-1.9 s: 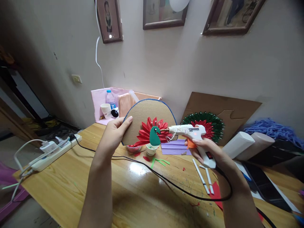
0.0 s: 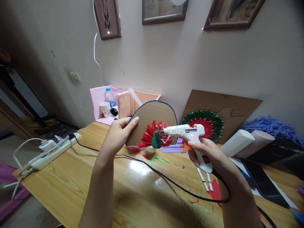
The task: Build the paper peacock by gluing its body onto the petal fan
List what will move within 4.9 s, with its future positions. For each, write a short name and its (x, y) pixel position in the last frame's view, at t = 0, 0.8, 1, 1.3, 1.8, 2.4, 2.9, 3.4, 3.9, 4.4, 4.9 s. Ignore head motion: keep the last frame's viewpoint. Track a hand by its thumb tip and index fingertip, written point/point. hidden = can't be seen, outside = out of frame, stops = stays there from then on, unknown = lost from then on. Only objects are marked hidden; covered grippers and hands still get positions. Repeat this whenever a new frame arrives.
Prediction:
white hot glue gun: (192, 134) (195, 133) (196, 134) (197, 134) (197, 134) (196, 136) (201, 130) (198, 132) (198, 133) (197, 136) (230, 124)
right hand: (186, 141)/(195, 159) (187, 140)/(196, 157) (187, 140)/(194, 155) (188, 142)/(191, 153) (188, 141)/(192, 153) (188, 144)/(196, 160) (194, 135)/(202, 156) (190, 139)/(197, 154) (190, 140)/(191, 152) (187, 147)/(197, 164) (221, 128)/(216, 139)

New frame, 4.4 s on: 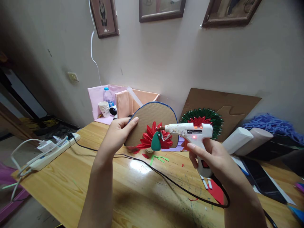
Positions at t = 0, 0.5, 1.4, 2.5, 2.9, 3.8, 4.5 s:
semicircular cardboard with red and green paper peacock: (152, 125) (152, 124) (150, 125) (146, 119) (145, 117) (140, 109) (146, 110)
white hot glue gun: (196, 134) (229, 122) (195, 132) (192, 139) (190, 133) (206, 127) (178, 139)
left hand: (140, 119)/(137, 130) (137, 118)/(136, 128) (135, 118)/(135, 127) (127, 115)/(128, 122) (124, 113)/(126, 121) (124, 110)/(128, 112) (129, 110)/(131, 118)
right hand: (186, 145)/(196, 162) (220, 126)/(215, 137) (187, 138)/(189, 147) (183, 147)/(182, 151) (183, 140)/(181, 146) (200, 132)/(193, 137) (167, 146)/(173, 159)

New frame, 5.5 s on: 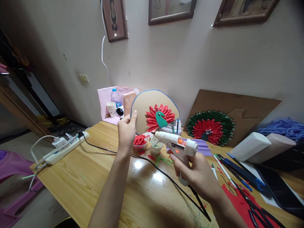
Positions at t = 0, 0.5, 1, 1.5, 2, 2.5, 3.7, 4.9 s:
semicircular cardboard with red and green paper peacock: (154, 111) (153, 111) (151, 110) (152, 112) (153, 112) (152, 111) (156, 115) (119, 104)
white hot glue gun: (180, 147) (181, 148) (190, 140) (189, 139) (185, 142) (187, 141) (231, 129) (186, 140)
left hand: (137, 112)/(137, 124) (137, 111)/(135, 124) (133, 110)/(136, 115) (135, 111)/(137, 116) (136, 111)/(139, 116) (135, 111)/(137, 118) (139, 114)/(141, 118) (88, 110)/(98, 113)
right hand: (170, 155)/(174, 164) (171, 156)/(174, 165) (180, 147)/(188, 162) (180, 146)/(187, 163) (174, 150)/(181, 167) (177, 149)/(186, 165) (215, 130)/(218, 146) (178, 144)/(170, 146)

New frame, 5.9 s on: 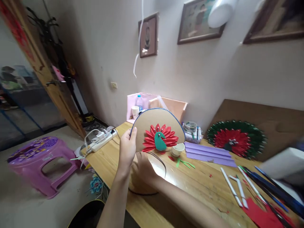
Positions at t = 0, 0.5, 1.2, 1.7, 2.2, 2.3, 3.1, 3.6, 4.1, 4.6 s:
semicircular cardboard with red and green paper peacock: (158, 130) (218, 189) (216, 199) stops
white hot glue gun: (145, 140) (128, 139) stops
left hand: (137, 128)/(141, 128) (200, 168)/(198, 173) (199, 178)/(197, 178) stops

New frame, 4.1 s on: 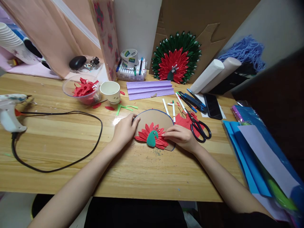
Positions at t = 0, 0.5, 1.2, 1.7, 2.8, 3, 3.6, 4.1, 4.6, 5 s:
semicircular cardboard with red and green paper peacock: (154, 129) (153, 129) (154, 128) (154, 128) (154, 128) (154, 128) (153, 126) (155, 116) (198, 96) (162, 107)
left hand: (139, 118)/(139, 118) (139, 118)/(139, 118) (139, 118)/(139, 119) (139, 118)/(139, 119) (139, 118)/(138, 119) (138, 118)/(138, 119) (136, 116)/(136, 118) (135, 111)/(136, 113) (134, 114)/(136, 123) (140, 116)/(141, 120)
right hand: (167, 137)/(162, 137) (166, 138)/(162, 137) (165, 139)/(161, 139) (163, 139)/(162, 139) (167, 135)/(167, 136) (169, 134)/(168, 134) (173, 127)/(171, 127) (177, 120)/(177, 123) (217, 107)/(210, 110) (182, 118)/(180, 116)

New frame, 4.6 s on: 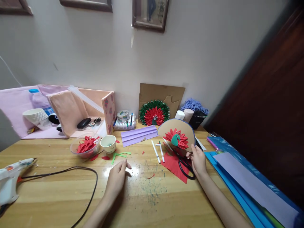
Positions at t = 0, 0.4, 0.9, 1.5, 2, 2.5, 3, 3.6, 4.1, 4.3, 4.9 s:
semicircular cardboard with red and green paper peacock: (177, 136) (151, 149) (133, 142) (137, 149) (144, 154) (142, 155) (142, 157) (137, 154) (137, 159) stops
black scissors: (184, 166) (184, 166) (184, 166) (184, 166) (184, 166) (184, 166) (184, 166) (182, 161) (192, 153) (194, 153) (197, 150)
red paper sheet: (176, 166) (176, 166) (176, 166) (176, 166) (176, 166) (176, 166) (176, 166) (176, 166) (176, 166) (180, 164) (179, 160)
left hand: (128, 160)/(130, 169) (133, 161)/(134, 165) (120, 154)/(120, 157) (124, 156)/(125, 159) (134, 160)/(131, 159) (133, 161)/(128, 157) (125, 157)/(126, 158) (120, 159)/(119, 156) (147, 170)/(151, 165) (174, 176)/(176, 174) (167, 158)/(167, 161)
right hand: (190, 144)/(189, 146) (168, 157)/(168, 155) (162, 166)/(156, 164) (163, 164)/(160, 159) (163, 163)/(164, 163) (161, 166)/(161, 165) (161, 166)/(161, 167) (182, 163)/(183, 160) (188, 156)/(190, 156) (186, 154)/(190, 155) (187, 154)/(192, 154)

